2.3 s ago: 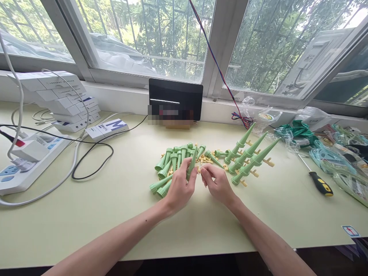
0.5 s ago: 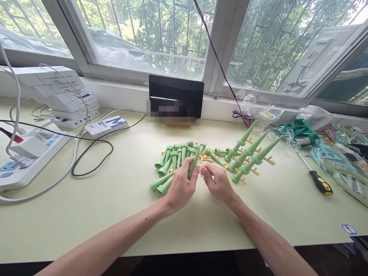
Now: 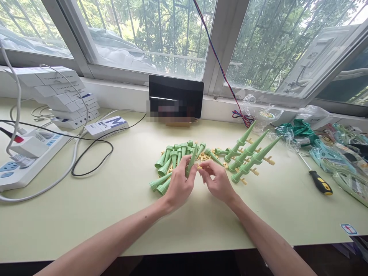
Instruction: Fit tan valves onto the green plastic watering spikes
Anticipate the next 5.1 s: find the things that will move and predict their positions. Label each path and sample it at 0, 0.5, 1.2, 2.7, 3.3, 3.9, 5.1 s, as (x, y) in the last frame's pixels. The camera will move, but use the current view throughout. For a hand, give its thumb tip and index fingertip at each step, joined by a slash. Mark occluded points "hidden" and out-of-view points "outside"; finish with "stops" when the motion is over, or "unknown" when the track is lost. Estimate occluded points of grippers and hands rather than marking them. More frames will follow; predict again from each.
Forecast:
green plastic watering spike: (192, 161) (191, 161) (191, 161) (193, 164) (194, 162) (196, 162) (200, 162)
tan plastic valve: (200, 168) (199, 168) (199, 170) (200, 169) (197, 171) (197, 171) (199, 176)
left hand: (197, 165)/(196, 160) (197, 165)/(194, 158) (198, 166)/(195, 160) (198, 168)/(197, 161) (194, 160)/(198, 158) (196, 160)/(202, 159) (202, 166)/(205, 165)
right hand: (200, 169)/(199, 170) (200, 170)/(199, 172) (200, 171)/(199, 175) (200, 168)/(200, 177) (200, 167)/(201, 177) (199, 171)/(199, 180) (202, 168)/(202, 174)

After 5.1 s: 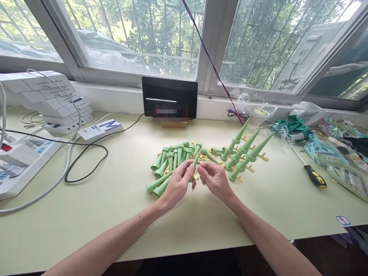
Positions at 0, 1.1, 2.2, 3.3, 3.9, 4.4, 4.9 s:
green plastic watering spike: (195, 163) (202, 164) (209, 141) stops
tan plastic valve: (195, 176) hidden hidden hidden (215, 142) stops
green plastic watering spike: (210, 156) (210, 156) (210, 156) hidden (204, 152) (207, 150) (193, 155)
left hand: (197, 166)/(201, 165) (196, 173)/(198, 172) (206, 196)/(207, 202) (205, 197)/(206, 204) (206, 198)/(206, 207) (207, 197)/(209, 203) (194, 166)/(193, 163)
right hand: (197, 168)/(198, 174) (205, 161)/(204, 165) (211, 135)/(210, 136) (206, 151)/(204, 145) (206, 155)/(202, 150) (207, 153)/(204, 146) (196, 159)/(192, 150)

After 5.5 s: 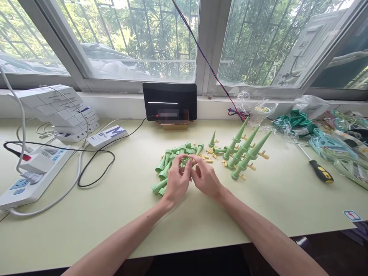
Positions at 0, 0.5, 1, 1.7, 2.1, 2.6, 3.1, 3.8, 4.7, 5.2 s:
green plastic watering spike: (188, 164) (188, 172) (188, 174) (190, 176) (190, 177) (190, 177) (190, 177) (188, 176) stops
tan plastic valve: hidden hidden hidden hidden hidden (207, 158) (203, 159) (193, 168) (193, 166) (194, 164)
left hand: (193, 161)/(190, 158) (187, 159)/(188, 158) (186, 158)/(189, 162) (190, 160)/(191, 169) (191, 161)/(192, 170) (191, 161)/(193, 170) (191, 160)/(192, 170) (188, 159)/(192, 166) (187, 159)/(189, 162) (189, 160)/(189, 161)
right hand: (191, 169)/(187, 158) (192, 167)/(190, 158) (210, 157)/(205, 151) (207, 158)/(204, 154) (207, 157)/(204, 154) (207, 157)/(205, 154) (202, 157)/(203, 156) (192, 167)/(191, 162) (192, 165)/(190, 162) (193, 161)/(192, 162)

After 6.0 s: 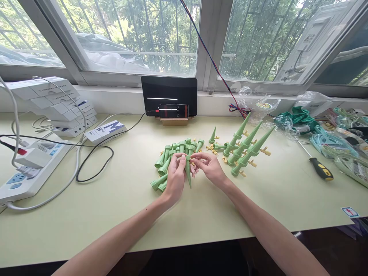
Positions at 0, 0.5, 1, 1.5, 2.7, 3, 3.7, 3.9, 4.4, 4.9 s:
right hand: (192, 159)/(190, 159) (193, 163)/(190, 160) (194, 163)/(195, 162) (193, 160)/(196, 161) (194, 156)/(201, 167) (197, 152)/(203, 166) (195, 156)/(198, 165) (195, 156)/(199, 165) (196, 156)/(200, 167) (196, 155)/(203, 169)

